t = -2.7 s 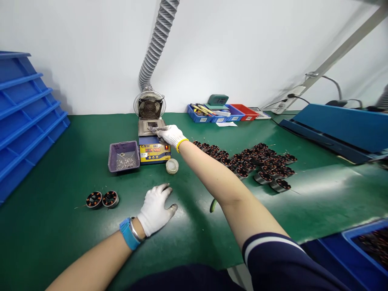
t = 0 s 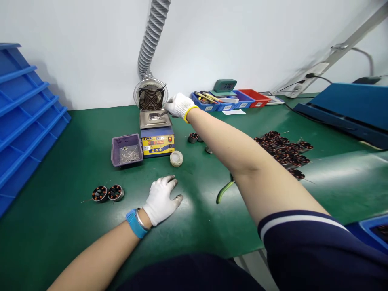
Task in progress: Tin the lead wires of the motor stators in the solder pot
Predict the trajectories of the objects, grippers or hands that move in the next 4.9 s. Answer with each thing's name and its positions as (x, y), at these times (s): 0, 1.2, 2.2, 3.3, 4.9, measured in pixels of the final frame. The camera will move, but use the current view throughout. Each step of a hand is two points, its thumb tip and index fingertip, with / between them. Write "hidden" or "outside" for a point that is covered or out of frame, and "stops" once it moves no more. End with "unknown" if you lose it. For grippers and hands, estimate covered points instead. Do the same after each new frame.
flat metal scraper: hidden (152, 126) (159, 132) stops
copper-wound motor stator: (193, 137) hidden hidden (157, 189) (175, 200)
left hand: (178, 196)/(177, 183) (179, 197)/(177, 183) (177, 193)/(175, 181) (154, 178)/(169, 189) (177, 193)/(175, 199)

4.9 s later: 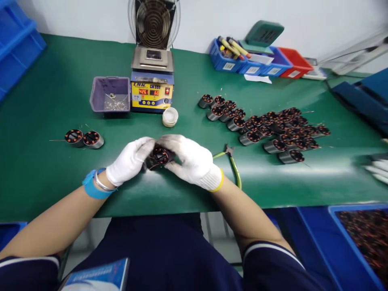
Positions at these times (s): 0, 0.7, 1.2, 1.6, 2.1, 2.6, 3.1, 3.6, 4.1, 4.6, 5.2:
copper-wound motor stator: (158, 157) (170, 146) (173, 147) (183, 136) (182, 119) (189, 114) (191, 91) (149, 22) (157, 21) (159, 72) (107, 133)
left hand: (157, 145)/(155, 153) (150, 153)/(144, 159) unknown
right hand: (165, 160)/(155, 143) (176, 153)/(164, 136) (177, 154)/(170, 135) (185, 145)/(180, 123) (182, 128)/(181, 113) (187, 123)/(186, 106) (189, 92)/(185, 90) (143, 39)/(145, 36) (146, 30)/(159, 28) (147, 74)/(151, 65) (115, 136)/(115, 107)

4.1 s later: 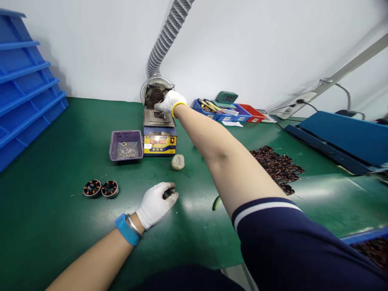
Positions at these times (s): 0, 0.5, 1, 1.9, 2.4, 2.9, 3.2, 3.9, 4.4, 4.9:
copper-wound motor stator: (164, 99) (171, 132) (125, 181) stops
copper-wound motor stator: (201, 145) (201, 145) (201, 145) (165, 192) (168, 193) (171, 194) (175, 198) (168, 198) (174, 194) (175, 197)
left hand: (174, 193)/(175, 187) (179, 201)/(178, 191) (176, 207)/(172, 193) unknown
right hand: (156, 103)/(164, 101) (163, 135)/(164, 126) (135, 186)/(134, 158) (177, 204)/(168, 175) (179, 192)/(179, 195) (183, 199)/(178, 204) (182, 199)/(180, 205) (167, 209)/(165, 186) (179, 205)/(177, 182) (180, 207)/(177, 185)

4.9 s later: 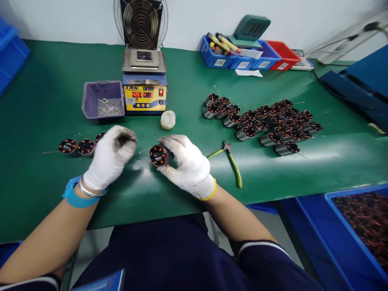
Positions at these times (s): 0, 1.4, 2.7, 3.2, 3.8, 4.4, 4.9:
copper-wound motor stator: (160, 155) (180, 117) (147, 33) (150, 26) (126, 128) (106, 136) (106, 136)
copper-wound motor stator: (211, 100) (211, 100) (211, 100) (211, 100) (211, 100) (210, 93) (165, 141)
left hand: (137, 140)/(133, 143) (157, 152)/(156, 145) (155, 148)/(156, 143) (155, 148)/(157, 142) (159, 156)/(156, 144) (146, 143)/(125, 130) (150, 144)/(156, 139)
right hand: (160, 163)/(156, 141) (177, 125)/(179, 111) (153, 44)/(147, 34) (140, 38)/(149, 30) (124, 138)/(121, 120) (196, 101)/(207, 82) (174, 144)/(165, 121)

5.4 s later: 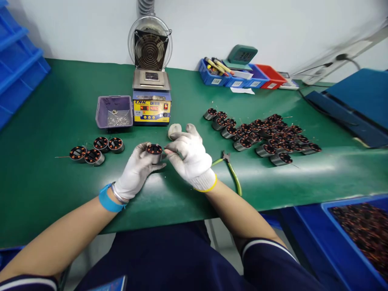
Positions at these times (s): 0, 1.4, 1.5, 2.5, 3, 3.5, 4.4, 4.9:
copper-wound motor stator: (153, 153) (160, 161) (161, 161) (170, 165) (197, 137) (187, 131) (190, 132) (193, 98)
left hand: (148, 149)/(146, 147) (165, 163)/(158, 146) (170, 172)/(159, 145) (151, 149)/(145, 156) (159, 156)/(153, 161) (160, 156)/(157, 159) (160, 156)/(158, 158) (158, 151)/(156, 147)
right hand: (165, 152)/(162, 153) (164, 170)/(157, 150) (165, 170)/(158, 147) (174, 174)/(166, 155) (193, 147)/(192, 128) (185, 139)/(184, 126) (187, 139)/(184, 126) (190, 109)/(186, 95)

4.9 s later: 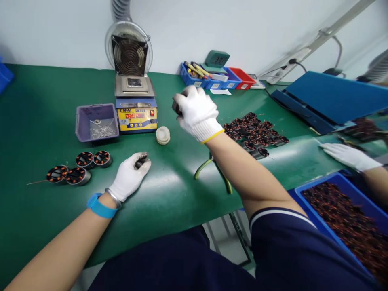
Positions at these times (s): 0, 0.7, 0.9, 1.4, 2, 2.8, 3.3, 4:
copper-wound motor stator: (179, 104) (145, 50) (138, 59) (139, 102) (93, 175) stops
copper-wound motor stator: (195, 117) (195, 117) (195, 117) (195, 117) (195, 117) (147, 158) (145, 172) (148, 174)
left hand: (149, 161)/(147, 156) (141, 154)/(140, 148) (141, 154)/(140, 149) (150, 163)/(146, 152) (154, 175)/(152, 162) (136, 155)/(149, 153) unknown
right hand: (177, 115)/(171, 102) (137, 62)/(145, 60) (130, 68)/(137, 65) (131, 120)/(131, 106) (100, 174)/(98, 144) (156, 161)/(149, 142) (150, 161)/(150, 165) (148, 171)/(145, 177)

